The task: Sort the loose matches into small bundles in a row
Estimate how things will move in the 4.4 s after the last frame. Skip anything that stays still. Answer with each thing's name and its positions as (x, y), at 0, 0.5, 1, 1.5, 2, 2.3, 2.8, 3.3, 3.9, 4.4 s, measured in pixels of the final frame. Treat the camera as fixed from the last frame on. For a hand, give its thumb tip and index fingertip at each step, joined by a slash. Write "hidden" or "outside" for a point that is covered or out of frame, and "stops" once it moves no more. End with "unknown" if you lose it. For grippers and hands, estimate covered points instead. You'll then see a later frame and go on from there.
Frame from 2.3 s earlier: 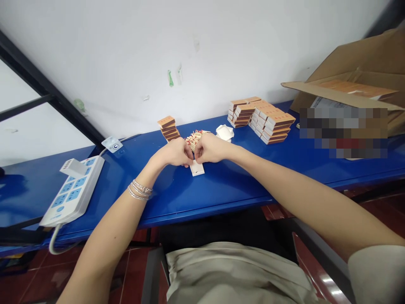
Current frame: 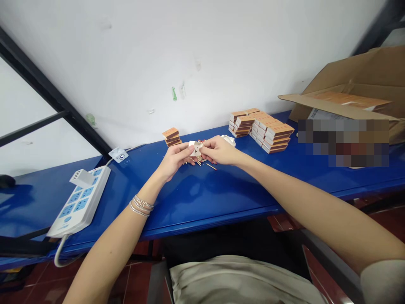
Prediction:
white matchbox tray: (196, 149) (200, 151) (196, 150) (196, 174) (198, 177) (199, 175) (195, 171) (167, 168) (165, 165) (164, 164)
left hand: (196, 147)/(202, 149) (204, 161)/(203, 151) (200, 153)/(198, 145) (182, 145)/(181, 149) (190, 159)/(189, 162) (206, 183)/(205, 167) (202, 177)/(202, 166) (172, 172)/(171, 165) (176, 169)/(173, 152) (176, 168)/(173, 150)
right hand: (199, 151)/(205, 158) (203, 156)/(207, 162) (202, 162)/(193, 141) (202, 182)/(196, 169) (222, 132)/(224, 125) (220, 151)/(220, 132) (226, 143)/(219, 129) (219, 140)/(215, 126) stops

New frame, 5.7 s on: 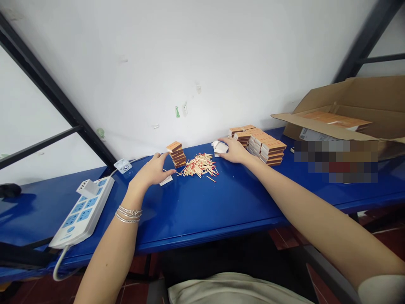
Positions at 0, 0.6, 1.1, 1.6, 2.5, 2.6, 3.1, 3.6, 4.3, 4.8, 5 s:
white matchbox tray: (166, 180) (163, 177) (159, 169) (156, 169) (150, 171) stops
red-tipped match: hidden hidden hidden hidden hidden hidden (195, 183) (192, 194) stops
left hand: (177, 171)/(170, 154) (166, 178)/(166, 165) (159, 169)/(160, 159) (165, 173)/(168, 173) (167, 177)/(171, 177) (170, 182)/(172, 183) (181, 188)/(178, 187) (179, 175)/(178, 172) (177, 176)/(178, 177) stops
right hand: (220, 154)/(218, 140) (278, 163)/(272, 168) unknown

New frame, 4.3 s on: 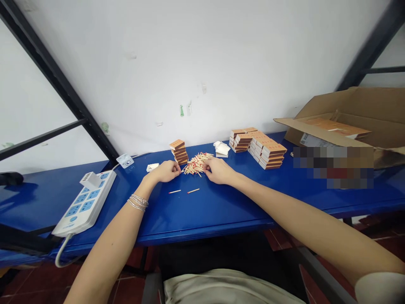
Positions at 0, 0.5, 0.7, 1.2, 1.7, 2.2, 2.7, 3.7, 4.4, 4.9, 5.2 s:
left hand: (179, 173)/(179, 174) (179, 175)/(179, 176) (177, 175)/(178, 176) (179, 176)/(180, 178) (196, 178)/(192, 180) (196, 178)/(194, 180) (196, 180)/(194, 181) (199, 175)/(199, 172) (193, 173)/(194, 174) (191, 170)/(193, 173) (193, 174)/(193, 175)
right hand: (206, 171)/(205, 173) (214, 187)/(213, 185) (212, 189)/(210, 187) (209, 189)/(210, 189) (196, 178)/(197, 175) (211, 172)/(215, 169) (225, 187)/(222, 185) (245, 178)/(246, 176) (220, 164)/(221, 162) (224, 159)/(223, 157) (230, 157)/(227, 155)

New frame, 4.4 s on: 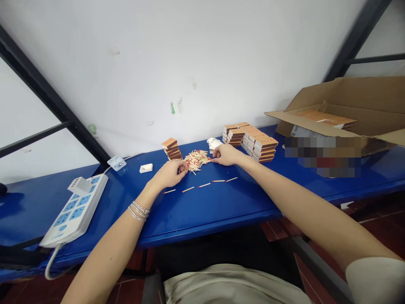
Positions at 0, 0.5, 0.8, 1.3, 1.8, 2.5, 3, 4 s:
red-tipped match: (170, 192) (170, 192) (170, 192) (170, 192) (169, 190) hidden hidden (155, 200)
red-tipped match: (188, 189) (188, 189) (188, 189) (188, 189) (188, 189) (168, 197) stops
red-tipped match: (204, 185) (204, 185) (204, 185) (204, 185) (204, 185) (204, 186) (203, 187) (184, 193)
red-tipped match: hidden hidden (221, 151) (250, 176) stops
left hand: (187, 172)/(188, 172) (185, 169)/(187, 171) (187, 172)/(187, 174) (184, 174)/(186, 175) (176, 191)/(176, 188) (159, 196)/(158, 199) (156, 197)/(157, 199) (143, 199)/(140, 194)
right hand: (213, 161)/(214, 159) (218, 156)/(217, 154) (223, 154)/(220, 152) (254, 176)/(256, 177) (246, 174)/(244, 174) (171, 196)/(172, 198) (207, 185)/(206, 187) (218, 182)/(218, 183)

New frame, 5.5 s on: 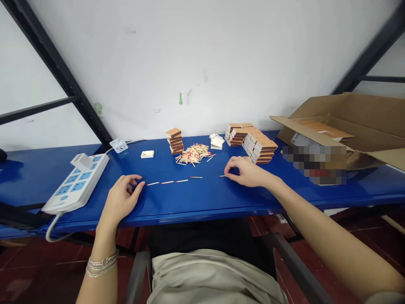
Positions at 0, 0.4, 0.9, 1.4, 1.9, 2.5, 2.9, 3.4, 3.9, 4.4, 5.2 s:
red-tipped match: (223, 176) (210, 177) stops
red-tipped match: (244, 173) (244, 173) (244, 173) (238, 173) (224, 175) stops
left hand: (143, 183)/(141, 179) (144, 183)/(143, 180) (144, 183)/(143, 181) (144, 183)/(143, 181) (145, 183)/(144, 181) (145, 183)/(143, 180) (144, 183)/(142, 180) (145, 183)/(143, 181) (144, 183)/(143, 181) (148, 182)/(148, 179) (178, 161)/(178, 162)
right hand: (228, 175)/(226, 176) (215, 176)/(212, 178) (251, 169)/(249, 168) (244, 173)/(242, 175) (228, 167)/(224, 166) (229, 157)/(223, 156) (243, 172)/(244, 173) (244, 173)/(241, 174) (211, 175)/(210, 174) (195, 172)/(192, 173) (197, 163)/(196, 166)

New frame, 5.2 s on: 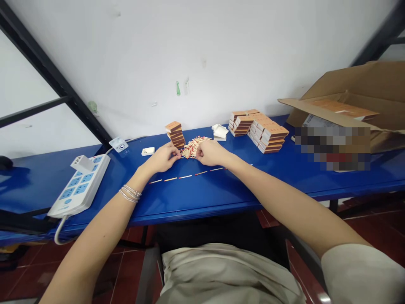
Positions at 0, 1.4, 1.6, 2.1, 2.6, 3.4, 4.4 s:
left hand: (179, 156)/(180, 157) (164, 168)/(164, 168) (170, 165)/(169, 163) stops
right hand: (200, 157)/(199, 160) (193, 153)/(188, 154) (200, 155)/(198, 155) (194, 157)/(188, 156) (188, 172)/(187, 171) (201, 157)/(197, 159) (205, 168)/(202, 170)

